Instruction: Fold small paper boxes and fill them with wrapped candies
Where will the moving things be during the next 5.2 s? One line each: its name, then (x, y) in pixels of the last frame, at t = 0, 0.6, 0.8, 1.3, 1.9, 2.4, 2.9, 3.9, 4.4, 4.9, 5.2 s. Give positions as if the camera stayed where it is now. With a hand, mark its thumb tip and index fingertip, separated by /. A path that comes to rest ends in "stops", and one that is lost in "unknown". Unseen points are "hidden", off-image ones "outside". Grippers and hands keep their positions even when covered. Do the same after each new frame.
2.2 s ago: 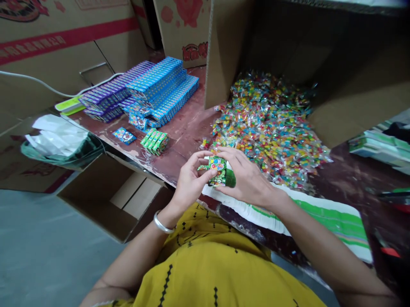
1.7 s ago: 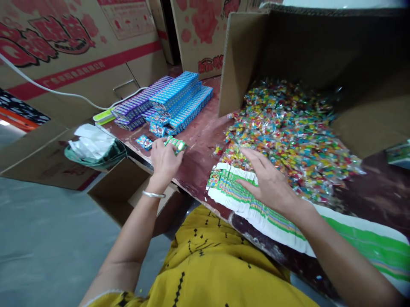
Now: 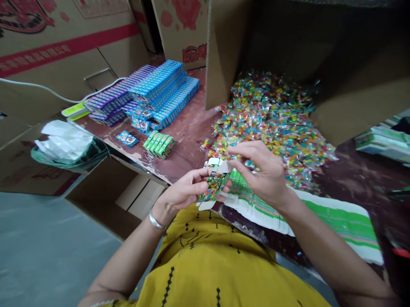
small green printed paper box: (213, 185) (226, 183) (231, 177) (231, 182) (225, 185) (225, 185) (214, 179) (218, 169) (223, 165) (227, 172) (225, 171)
left hand: (209, 185)/(225, 174) (228, 192)/(232, 187) (227, 179)/(228, 175) (229, 183)/(227, 167) (224, 183)/(214, 167) (224, 184)/(221, 162) (206, 177)/(197, 175) (216, 176)/(217, 164) (223, 176)/(212, 150) (229, 180)/(216, 163) (225, 182)/(214, 163)
right hand: (237, 163)/(229, 156) (238, 191)/(236, 185) (233, 182)/(236, 179) (235, 177)/(235, 166) (226, 172)/(232, 170) (226, 166)/(233, 173) (236, 147)/(232, 144) (234, 143)/(232, 148) (233, 160)/(230, 151) (231, 162)/(234, 156) (223, 165)/(228, 162)

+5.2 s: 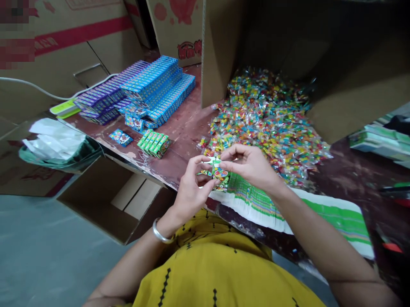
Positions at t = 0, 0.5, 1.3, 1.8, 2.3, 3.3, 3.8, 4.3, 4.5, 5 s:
small green printed paper box: (220, 171) (211, 172) (166, 142) (165, 147) stops
small green printed paper box: hidden hidden (201, 174) (204, 173) (200, 179) (218, 176) (219, 184) (216, 184) (215, 184) (203, 179)
left hand: (220, 182)/(210, 163) (215, 177)/(207, 161) (171, 147)/(163, 139) (202, 186)/(194, 167) (195, 184)/(209, 170) (217, 178)/(202, 153) (219, 183)/(210, 168) (218, 184)/(206, 168) (217, 185)/(210, 163) (198, 176)/(186, 173)
right hand: (219, 165)/(224, 161) (212, 187)/(210, 164) (224, 159)/(218, 154) (210, 156)/(210, 157) (219, 157)/(216, 151) (224, 174)/(228, 157) (226, 171)/(226, 173) (216, 168)/(223, 169) (217, 166)/(222, 173) (214, 152)/(212, 154)

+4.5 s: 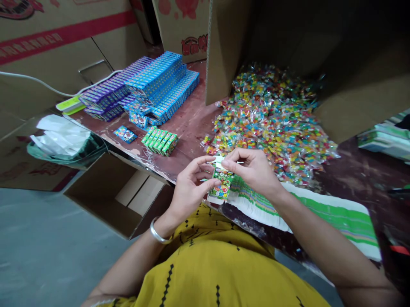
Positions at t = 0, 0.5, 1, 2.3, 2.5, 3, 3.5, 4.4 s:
small green printed paper box: (220, 182) (208, 176) (190, 163) (217, 169) (218, 170) (219, 171) (209, 165) (173, 146)
left hand: (222, 182)/(214, 161) (202, 174)/(190, 170) (191, 171)/(188, 165) (222, 177)/(212, 161) (221, 175)/(208, 157) (220, 179)/(211, 153) (211, 169)/(203, 157) (209, 183)/(199, 166)
right hand: (222, 164)/(227, 171) (218, 150)/(217, 151) (208, 138)/(207, 137) (219, 158)/(218, 163) (220, 157)/(222, 151) (216, 156)/(223, 159) (210, 181)/(204, 152) (215, 155)/(219, 159)

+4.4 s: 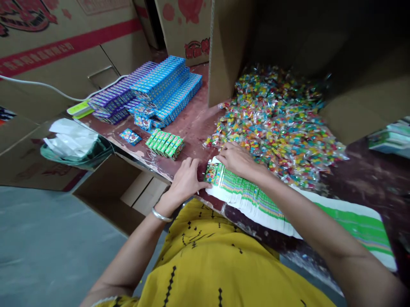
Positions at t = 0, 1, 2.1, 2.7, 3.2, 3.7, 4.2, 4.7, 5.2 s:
small green printed paper box: (213, 172) (216, 182) (226, 183) (224, 188) (225, 183) (225, 182) (217, 186) (188, 162) (202, 163)
left hand: (212, 185)/(202, 168) (217, 193)/(229, 176) (232, 190)/(219, 159) (229, 187)/(221, 169) (228, 184)/(217, 164) (227, 184)/(222, 162) (218, 184)/(207, 174) (190, 172)/(186, 161) (208, 173)/(203, 158)
right hand: (218, 157)/(222, 161) (227, 184)/(220, 173) (235, 171)/(231, 154) (232, 172)/(226, 171) (228, 170)/(231, 168) (227, 164)/(232, 172) (224, 167)/(221, 163) (207, 143)/(202, 146) (218, 128)/(220, 125)

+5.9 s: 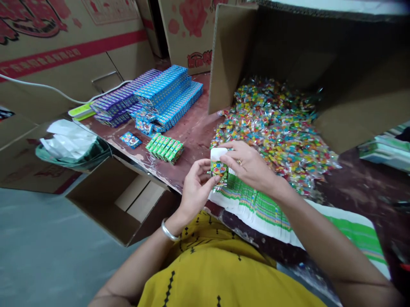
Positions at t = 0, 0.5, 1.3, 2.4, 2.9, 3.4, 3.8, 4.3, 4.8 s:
small green printed paper box: (219, 171) (224, 178) (223, 181) (181, 154) stops
small green printed paper box: hidden hidden hidden (210, 179) (212, 178) (216, 185) (223, 191) (224, 177) (228, 189)
left hand: (221, 176)/(213, 163) (227, 184)/(219, 169) (225, 185)/(219, 167) (203, 168)/(193, 155) (212, 190)/(203, 173) (213, 187)/(225, 174) (226, 204)/(233, 189) (226, 179)/(213, 163) (231, 189)/(224, 175)
right hand: (223, 157)/(216, 160) (226, 169)/(226, 172) (227, 165)/(231, 173) (229, 163)/(225, 164) (214, 161)/(214, 164) (230, 165)/(224, 155) (231, 192)/(233, 193) (234, 177)/(235, 175) (234, 175)/(233, 178)

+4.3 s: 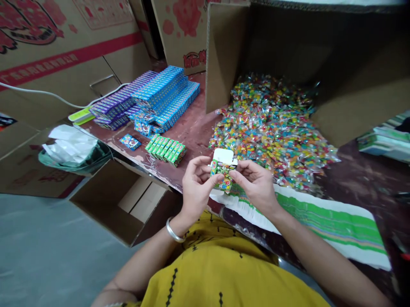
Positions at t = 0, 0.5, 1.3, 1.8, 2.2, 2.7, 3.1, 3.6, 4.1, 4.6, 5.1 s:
small green printed paper box: (222, 174) (226, 186) (224, 186) (222, 188) (214, 187) (196, 168) (199, 165) (211, 170) (214, 165) (221, 175) (220, 174)
candy in clear wrapper: hidden hidden hidden hidden hidden hidden (213, 131) (214, 149) hidden hidden hidden
left hand: (224, 176)/(211, 161) (229, 186)/(222, 172) (227, 189)/(217, 163) (225, 188)/(219, 166) (219, 186)/(207, 174) (194, 171)/(191, 166) (197, 167)/(198, 162) (210, 174)/(210, 169) (215, 172)/(204, 151) (223, 180)/(217, 166) (219, 178)/(211, 160)
right hand: (231, 174)/(233, 172) (232, 172)/(231, 175) (221, 168)/(230, 173) (223, 166)/(230, 176) (219, 202)/(205, 173) (217, 149)/(217, 142) (214, 130)/(213, 134) (218, 141)/(216, 148) (221, 163)/(218, 152) (224, 166)/(224, 168) (220, 164)/(226, 162)

